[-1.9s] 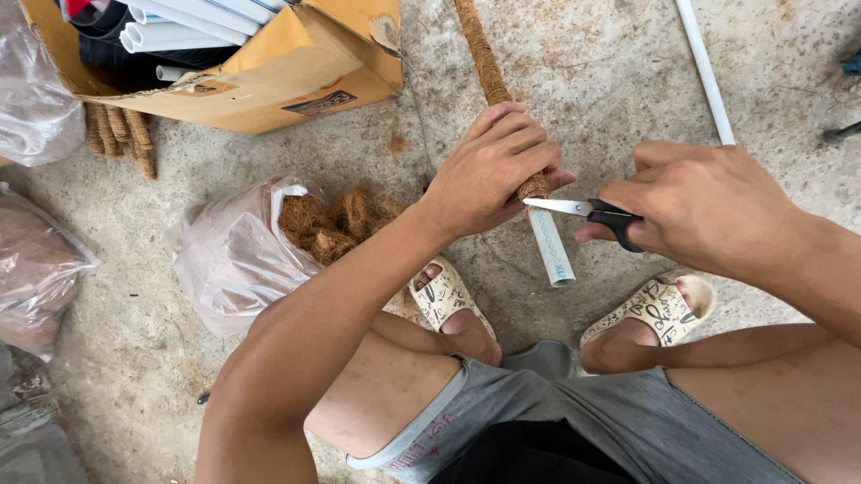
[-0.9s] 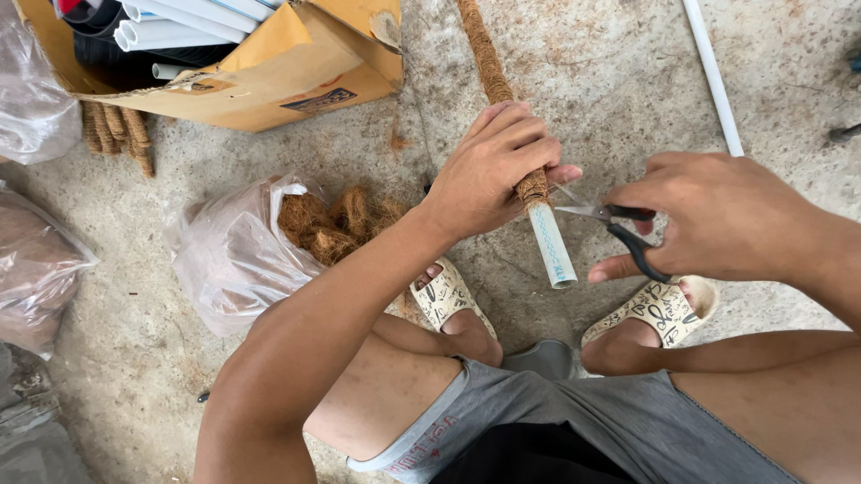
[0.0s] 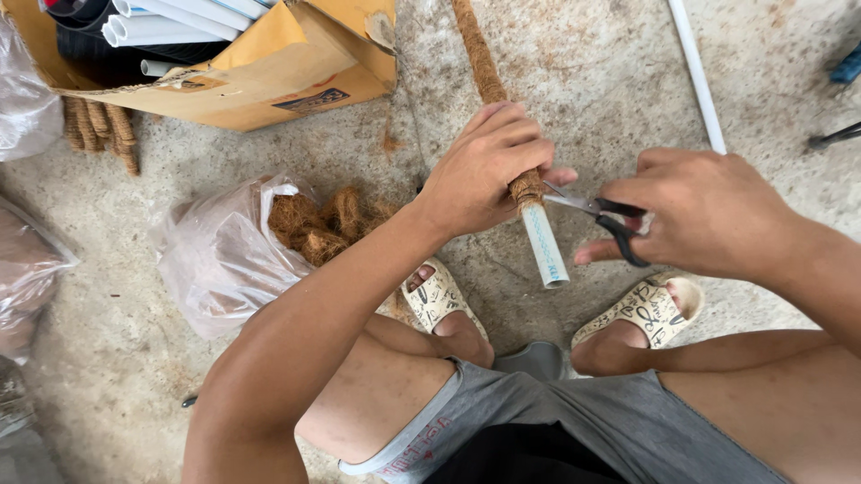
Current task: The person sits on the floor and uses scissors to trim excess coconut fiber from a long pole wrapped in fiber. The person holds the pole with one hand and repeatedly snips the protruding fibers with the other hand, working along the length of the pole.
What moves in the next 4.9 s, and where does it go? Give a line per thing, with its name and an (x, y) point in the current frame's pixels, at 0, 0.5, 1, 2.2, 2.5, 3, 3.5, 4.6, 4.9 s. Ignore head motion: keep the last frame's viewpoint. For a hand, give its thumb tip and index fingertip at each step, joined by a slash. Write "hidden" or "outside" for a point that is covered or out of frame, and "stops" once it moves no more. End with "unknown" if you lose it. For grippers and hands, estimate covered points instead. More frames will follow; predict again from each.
coconut fiber wrapped pole: (494, 97) (491, 120) (494, 124) (495, 99) (497, 91) outside outside hidden outside
black-handled scissors: (596, 208) (605, 218) (612, 218) (649, 200) (617, 187) (855, 158) outside outside (628, 126)
left hand: (567, 190)/(534, 177) (538, 211)/(524, 201) (541, 238)/(527, 211) (543, 198)/(539, 187) (553, 183)/(555, 179) (412, 78)/(419, 33) (447, 190)/(445, 164) (515, 180)/(516, 177) outside
right hand: (584, 264)/(637, 225) (620, 243)/(620, 201) (665, 229)/(639, 202) (609, 240)/(623, 234) (585, 215)/(576, 234) (761, 229)/(713, 213) (842, 159)/(842, 111) outside (525, 166)/(531, 142)

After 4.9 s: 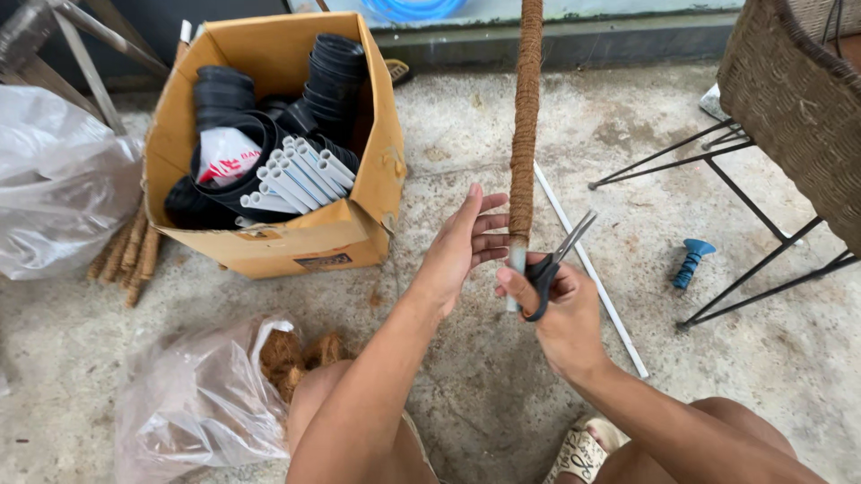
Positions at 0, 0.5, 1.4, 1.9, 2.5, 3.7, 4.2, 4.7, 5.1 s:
coconut fiber wrapped pole: (525, 128) (500, 163) (557, 197) (498, 186) (488, 193) (497, 200) (498, 201) (492, 200) (500, 203)
black-handled scissors: (554, 261) (564, 261) (597, 195) (543, 267) (529, 258) (533, 263) (530, 265) (538, 254) (532, 256)
left hand: (474, 186)/(509, 196) (504, 212)/(520, 195) (495, 295)/(509, 323) (478, 275)/(503, 293) (485, 262)/(495, 275) (491, 263)/(489, 272) (493, 264)/(490, 274) (479, 259)/(496, 283) (483, 263)/(500, 286)
right hand: (505, 274)/(506, 267) (522, 284)/(529, 278) (551, 221)/(569, 232) (531, 271)/(545, 244) (540, 267)/(544, 254) (541, 272)/(543, 247) (523, 291)/(540, 257) (522, 286)/(544, 254) (516, 283)/(538, 244)

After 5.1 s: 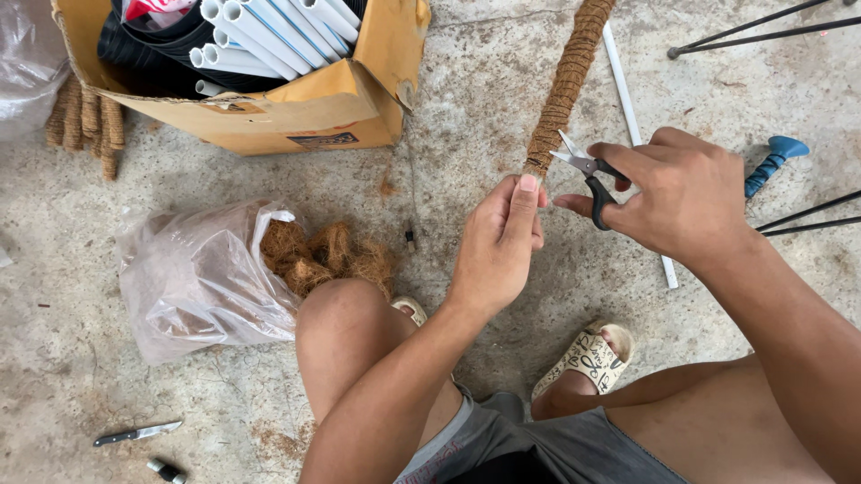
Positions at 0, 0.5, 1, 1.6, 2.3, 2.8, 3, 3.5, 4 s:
coconut fiber wrapped pole: (565, 87) (561, 87) (569, 90) (579, 95) (579, 102) (579, 106) (574, 124) (543, 164) (538, 176)
black-handled scissors: (591, 168) (593, 166) (596, 167) (601, 167) (598, 177) (606, 165) (583, 183) (531, 230) (532, 237)
left hand: (529, 179)/(544, 209) (532, 188)/(524, 209) (547, 199)/(532, 193) (539, 198)/(518, 193) (539, 204)/(511, 195) (532, 207)/(508, 195) (523, 226)/(504, 215) (489, 259)/(473, 249) (485, 265)/(472, 254)
right hand: (563, 203)/(601, 152) (584, 190)/(620, 155) (579, 186)/(626, 165) (586, 185)/(634, 171) (587, 203)/(625, 182) (582, 217)/(640, 173) (555, 228)/(609, 195) (520, 272)/(570, 250) (523, 275)/(570, 255)

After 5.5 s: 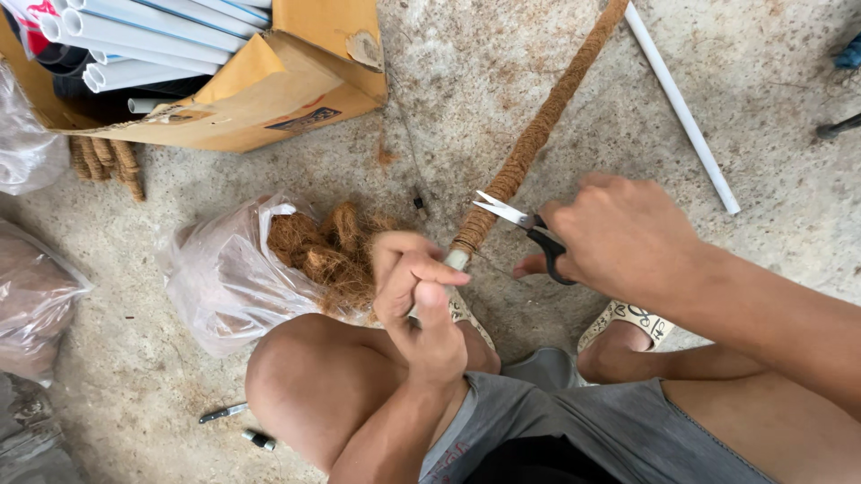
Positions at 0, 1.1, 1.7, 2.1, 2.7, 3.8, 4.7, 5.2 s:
coconut fiber wrapped pole: (537, 134) (522, 154) (517, 164) (515, 168) (525, 167) (530, 172) (529, 164) (532, 154)
black-handled scissors: (527, 223) (534, 235) (536, 234) (554, 235) (554, 245) (553, 228) (537, 232) (540, 227)
left hand: (436, 284)/(459, 282) (376, 296)/(430, 331) (379, 283)/(434, 327) (378, 300)/(434, 330) (387, 304)/(433, 328) (428, 286)/(445, 336) (350, 312)/(418, 325) (353, 311)/(419, 326)
right hand: (522, 275)/(573, 231) (548, 286)/(584, 241) (518, 289)/(583, 253) (543, 303)/(602, 263) (555, 319)/(615, 269) (549, 289)/(619, 254) (528, 308)/(598, 257) (537, 305)/(601, 263)

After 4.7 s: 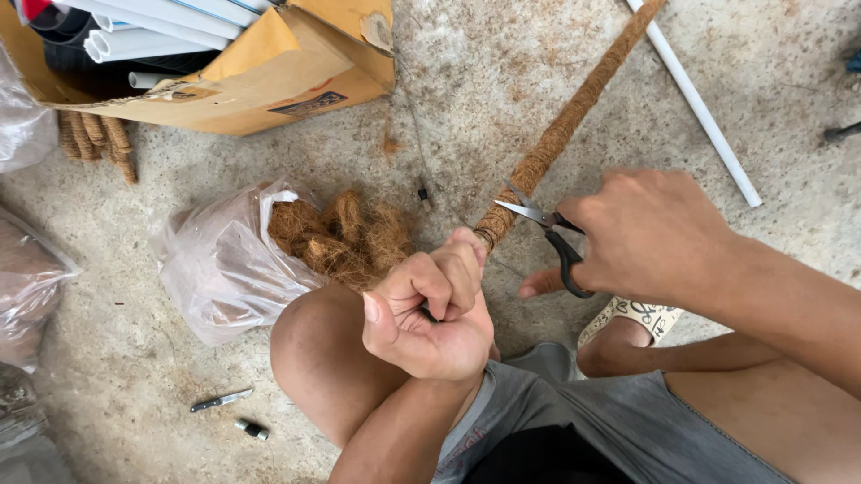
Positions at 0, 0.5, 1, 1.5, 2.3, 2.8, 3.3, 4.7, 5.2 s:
coconut fiber wrapped pole: (548, 148) (552, 136) (552, 144) (547, 147) (598, 165) (590, 165) (580, 154) (578, 164) (593, 153)
black-handled scissors: (549, 222) (552, 216) (561, 215) (559, 219) (588, 233) (588, 228) (571, 253) (581, 195) (547, 190)
left hand: (361, 298)/(429, 313) (365, 296)/(430, 314) (354, 289)/(433, 316) (352, 281)/(435, 323) (640, 472)/(558, 392) (537, 382)/(514, 371) (377, 347)/(458, 341) (419, 352)/(459, 346) (350, 275)/(442, 306)
right hand: (539, 299)/(610, 248) (548, 295)/(614, 254) (557, 293)/(625, 246) (555, 283)/(631, 247) (649, 266)/(648, 251) (622, 264)/(652, 255) (582, 320)/(653, 294) (571, 252)/(638, 243) (551, 211)/(553, 200)

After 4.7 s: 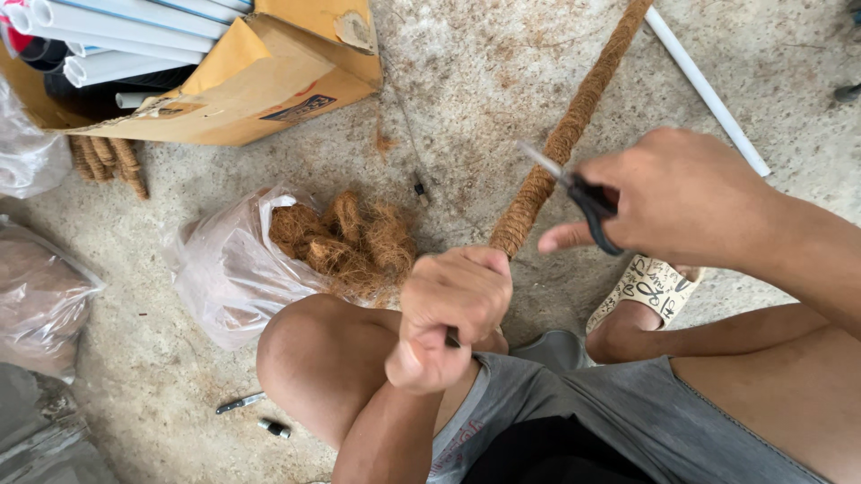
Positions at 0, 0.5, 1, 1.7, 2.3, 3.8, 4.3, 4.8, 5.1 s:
coconut fiber wrapped pole: (554, 155) (577, 141) (584, 122) (569, 129) (561, 121) (551, 152) (544, 165) stops
black-handled scissors: (573, 184) (538, 181) (548, 165) (557, 163) (555, 144) (571, 228) (555, 238) (573, 238) (547, 240)
left hand: (394, 350)/(447, 342) (334, 276)/(429, 303) (657, 411)/(587, 245) (654, 477)/(597, 300) (412, 255)/(389, 229) (366, 248)/(419, 286) (365, 257)/(419, 300) (375, 264)/(425, 309) (372, 285)/(421, 316)
right hand: (564, 243)/(634, 230) (543, 202)/(545, 191) (551, 192)/(557, 169) (554, 197)/(553, 157) (535, 172)/(539, 131) (566, 290)/(635, 273) (552, 319)/(638, 272) (578, 313)/(667, 277) (574, 265)/(601, 265)

